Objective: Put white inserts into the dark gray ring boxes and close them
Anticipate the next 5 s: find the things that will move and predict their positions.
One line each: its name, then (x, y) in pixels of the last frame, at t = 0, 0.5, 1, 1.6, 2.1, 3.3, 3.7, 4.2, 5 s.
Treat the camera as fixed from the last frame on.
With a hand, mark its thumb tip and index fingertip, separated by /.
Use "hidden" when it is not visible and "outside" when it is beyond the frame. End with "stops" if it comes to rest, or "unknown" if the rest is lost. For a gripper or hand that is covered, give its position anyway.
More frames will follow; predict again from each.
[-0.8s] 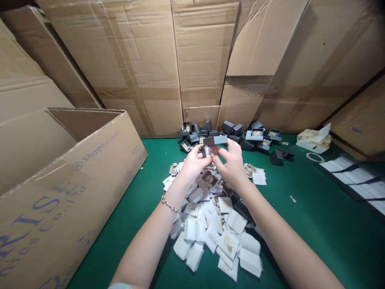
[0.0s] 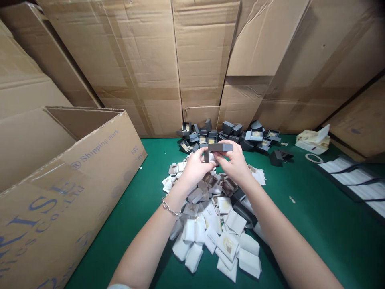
dark gray ring box: (217, 149) (217, 144) (211, 142) (206, 146) (207, 146) (201, 149) (204, 152) (203, 168) (202, 167)
white ring cushion insert: (212, 157) (211, 153) (208, 150) (207, 152) (207, 154) (205, 158) (207, 161) (213, 159) (211, 144)
left hand: (216, 165)/(214, 150) (218, 160)/(213, 147) (211, 158)/(207, 142) (206, 145)/(207, 143) (207, 148)/(209, 148) (205, 149)/(204, 147) (205, 151)/(207, 151) (203, 162)/(202, 167) (196, 138)/(199, 136)
right hand: (214, 153)/(210, 154) (214, 151)/(211, 149) (211, 155)/(210, 146) (216, 151)/(218, 145) (213, 154)/(215, 154) (211, 161)/(208, 159) (214, 163)/(209, 161) (220, 161)/(217, 164) (224, 152)/(216, 151)

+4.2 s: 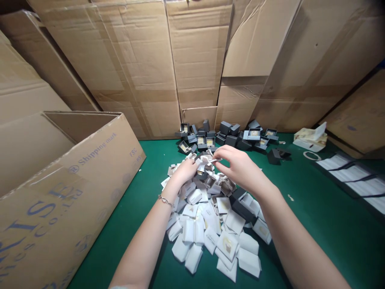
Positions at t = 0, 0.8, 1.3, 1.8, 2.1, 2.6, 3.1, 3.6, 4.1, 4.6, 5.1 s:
white ring cushion insert: (210, 159) (208, 145) (210, 145) (210, 153) (210, 157) (210, 153) (212, 148) (214, 148) (217, 148) (218, 147) (214, 147)
left hand: (201, 163)/(200, 168) (192, 139)/(196, 136) (209, 151)/(211, 143) (206, 159)/(213, 153) (208, 163)/(209, 163) (216, 168)/(211, 167) (213, 155)/(206, 159) (212, 153)/(203, 160) (213, 155)/(209, 146) (221, 161)/(211, 141) (218, 158)/(211, 142)
right hand: (217, 161)/(214, 164) (220, 152)/(213, 151) (221, 150)/(212, 150) (218, 156)/(208, 159) (214, 157)/(208, 158) (214, 156)/(213, 154) (214, 156)/(216, 141) (208, 159)/(211, 138) (212, 156)/(217, 140) (220, 150)/(221, 138) (215, 152)/(214, 143)

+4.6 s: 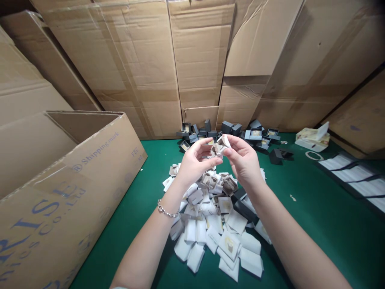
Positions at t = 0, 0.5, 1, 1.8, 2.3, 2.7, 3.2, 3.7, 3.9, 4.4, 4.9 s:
dark gray ring box: hidden hidden hidden hidden hidden hidden hidden (202, 164) (201, 165) (203, 165) (196, 153)
white ring cushion insert: (220, 146) (216, 147) (213, 151) (222, 145) (221, 146) (218, 146) (219, 146) (217, 148) (216, 149) (216, 148) (219, 146)
left hand: (224, 160)/(213, 140) (221, 157)/(213, 142) (215, 155)/(216, 149) (219, 161)/(212, 149) (218, 155)/(215, 156) (218, 155)/(214, 159) (216, 151)/(214, 158) (198, 167)/(199, 155) (195, 170)/(199, 158) (199, 171)/(201, 165) (199, 162)/(198, 149)
right hand: (223, 150)/(223, 137) (217, 151)/(217, 143) (211, 162)/(211, 138) (217, 151)/(222, 140) (218, 151)/(220, 141) (214, 153)/(215, 141) (214, 156)/(215, 141) (213, 156)/(215, 142) (212, 157)/(214, 143) (212, 157)/(214, 142) (216, 154)/(216, 140)

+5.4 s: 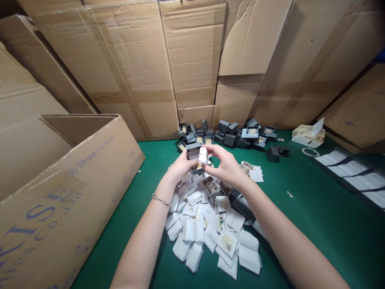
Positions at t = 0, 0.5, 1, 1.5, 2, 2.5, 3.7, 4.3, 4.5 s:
dark gray ring box: (194, 153) (197, 155) (200, 157) (200, 157) (201, 157) (201, 153) (200, 150) (204, 145) (204, 143)
white ring cushion insert: (203, 156) (202, 161) (203, 165) (202, 165) (202, 166) (202, 163) (201, 159) (202, 153) (204, 151)
left hand: (203, 163)/(200, 149) (197, 163)/(201, 153) (201, 163)/(204, 156) (199, 161)/(202, 155) (200, 162)/(204, 155) (198, 160)/(204, 152) (198, 156)/(201, 145) (200, 152)/(203, 148) (203, 153)/(205, 147)
right hand: (206, 165)/(200, 149) (205, 168)/(197, 154) (205, 172)/(196, 160) (205, 169)/(196, 159) (205, 171)/(198, 160) (202, 165)/(197, 159) (202, 161)/(196, 155) (202, 158)/(199, 150) (204, 157)/(201, 148)

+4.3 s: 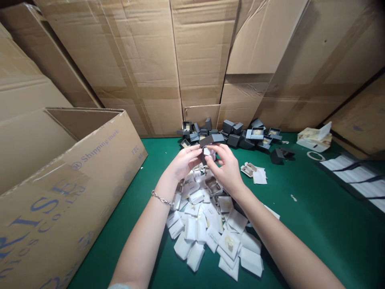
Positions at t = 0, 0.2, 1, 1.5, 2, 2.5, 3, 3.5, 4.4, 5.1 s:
dark gray ring box: (209, 144) (210, 142) (214, 145) (212, 144) (208, 141) (207, 147) (211, 149) (212, 150) (209, 155) (207, 150)
white ring cushion insert: (208, 152) (210, 150) hidden hidden hidden (211, 156) (216, 160) hidden hidden (213, 157)
left hand: (205, 151)/(208, 147) (209, 152)/(211, 146) (214, 153)/(216, 151) (212, 151)/(214, 149) (209, 148)/(211, 149) (212, 149)/(212, 146) (216, 156)/(215, 147) (220, 157)/(218, 145) (219, 154)/(213, 147) (212, 153)/(210, 145)
right hand: (207, 158)/(204, 149) (209, 156)/(206, 147) (211, 156)/(206, 154) (209, 157)/(202, 151) (205, 161)/(200, 151) (216, 147)/(214, 146) (216, 150)/(215, 147) (219, 148)/(215, 151) (214, 149)/(209, 147) (226, 141)/(217, 144)

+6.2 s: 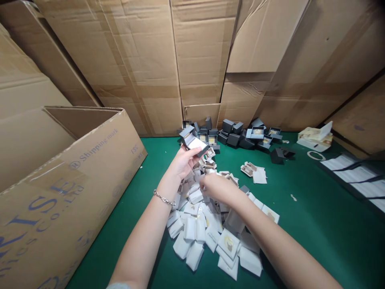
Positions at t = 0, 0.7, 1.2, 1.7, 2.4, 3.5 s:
dark gray ring box: (194, 142) (185, 142) (208, 151) (210, 153) (215, 158) (216, 159)
white ring cushion insert: (197, 145) (188, 143) (209, 154) (212, 156) (216, 161) (217, 162)
white lid liner insert: hidden (205, 175) (234, 137) (229, 142) (215, 149) (214, 150)
left hand: (201, 148)/(196, 141) (191, 144)/(192, 143) (209, 154)/(209, 149) (213, 155)/(212, 152) (217, 158)/(216, 154) (218, 160)/(218, 154)
right hand: (207, 188)/(203, 191) (210, 178)/(208, 179) (235, 139)/(238, 131) (231, 142)/(233, 136) (221, 149)/(219, 149) (219, 150)/(214, 149)

